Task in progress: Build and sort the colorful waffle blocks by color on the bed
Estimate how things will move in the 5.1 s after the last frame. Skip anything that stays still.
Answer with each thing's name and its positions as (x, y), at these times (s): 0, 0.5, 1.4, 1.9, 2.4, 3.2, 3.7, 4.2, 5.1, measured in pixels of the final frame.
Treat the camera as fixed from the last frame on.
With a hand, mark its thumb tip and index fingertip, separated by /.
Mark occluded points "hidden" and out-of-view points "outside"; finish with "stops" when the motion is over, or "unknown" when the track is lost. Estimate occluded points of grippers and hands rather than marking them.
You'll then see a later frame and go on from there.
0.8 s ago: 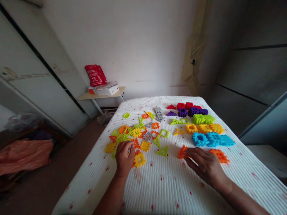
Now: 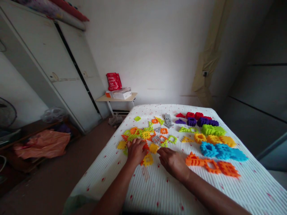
orange triangle waffle block: (146, 147) (146, 143) (153, 147) (155, 149) (159, 160) (167, 161) (192, 154) (192, 158) (192, 157)
left hand: (146, 149)/(147, 144) (144, 145)/(147, 142) (151, 146)/(152, 147) (153, 149)/(152, 143) (159, 151)/(156, 144) (167, 150)/(166, 146) (159, 148)/(160, 146) (159, 149)/(161, 148) (151, 144)/(153, 143)
right hand: (162, 156)/(158, 156) (161, 160)/(155, 154) (164, 154)/(160, 145) (160, 157)/(156, 153) (165, 157)/(159, 154) (174, 160)/(170, 160) (202, 157)/(200, 156) (205, 161)/(201, 159) (199, 162)/(198, 165)

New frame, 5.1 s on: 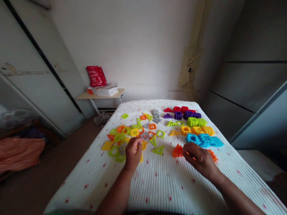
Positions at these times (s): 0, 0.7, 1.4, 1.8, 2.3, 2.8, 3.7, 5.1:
orange triangle waffle block: hidden (135, 142) (153, 143) (164, 152) (180, 146) (179, 148) stops
green square frame block: (161, 134) (161, 134) (161, 134) (161, 134) (161, 134) (161, 134) (161, 134) (169, 135)
left hand: (138, 141)/(141, 140) (134, 146)/(133, 144) (151, 144)/(152, 147) (162, 153)/(163, 156) (157, 146)/(157, 147) (156, 147)/(157, 148) (160, 138)/(159, 137) (164, 138)/(168, 129)
right hand: (185, 153)/(183, 156) (165, 176)/(168, 184) (172, 153)/(169, 153) (174, 154)/(170, 152) (190, 148)/(188, 148) (188, 150)/(187, 151) (190, 156)/(187, 155) (174, 140)/(170, 132)

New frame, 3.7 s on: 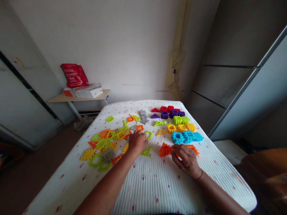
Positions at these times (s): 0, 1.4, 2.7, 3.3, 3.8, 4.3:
green square frame block: (148, 135) (155, 135) (166, 121) (164, 121) (164, 122) hidden
left hand: (147, 140)/(146, 138) (151, 139)/(154, 130) (145, 134)/(145, 133) (145, 135)/(145, 134) (145, 134)/(145, 134) (140, 131)/(141, 130)
right hand: (174, 154)/(172, 154) (160, 140)/(155, 132) (170, 123)/(166, 120) stops

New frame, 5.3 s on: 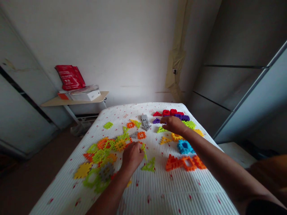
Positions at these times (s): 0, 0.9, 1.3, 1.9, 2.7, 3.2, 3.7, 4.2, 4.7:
green triangle waffle block: (143, 150) (145, 150) (159, 121) (161, 129) stops
left hand: (139, 150)/(140, 151) (143, 145)/(140, 141) (137, 140)/(135, 140) (137, 141)/(136, 141) (140, 150)/(141, 152) (101, 144)/(106, 139) (117, 147)/(125, 146) (105, 147)/(111, 142) (109, 150)/(114, 148)
right hand: (164, 127)/(161, 124) (150, 147)/(148, 148) (164, 123)/(162, 122) (167, 128)/(164, 127) (167, 126)/(164, 124) (170, 126)/(170, 124) (173, 129)/(172, 126) (173, 130)/(173, 127) (173, 131)/(172, 127)

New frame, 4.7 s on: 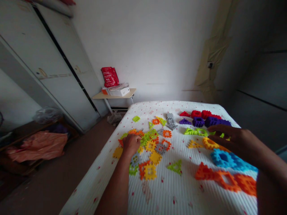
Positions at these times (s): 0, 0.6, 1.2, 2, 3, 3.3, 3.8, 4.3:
green square frame block: (141, 137) (142, 134) (168, 145) (202, 128) (201, 130) stops
left hand: (138, 140)/(141, 139) (139, 135)/(141, 132) (165, 142)/(163, 142) (166, 142)/(163, 141) (164, 142)/(163, 142) (148, 129)/(148, 129) unknown
right hand: (210, 136)/(208, 131) (204, 137)/(200, 133) (171, 148)/(168, 139) (208, 131)/(201, 122) (206, 134)/(199, 128) (203, 128)/(196, 123) (193, 154)/(188, 148) (184, 159)/(183, 151)

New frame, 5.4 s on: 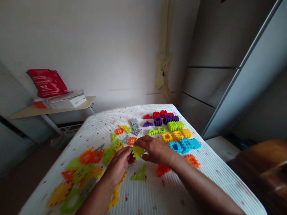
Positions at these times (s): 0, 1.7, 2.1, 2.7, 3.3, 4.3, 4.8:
green solid square block: (138, 152) (179, 123) (179, 123) hidden hidden hidden hidden
right hand: (143, 156)/(134, 146) (184, 127)/(177, 119) (185, 126)/(177, 118) (160, 137)/(153, 126) (154, 141)/(149, 131) (140, 148)/(135, 142) (126, 153)/(126, 152)

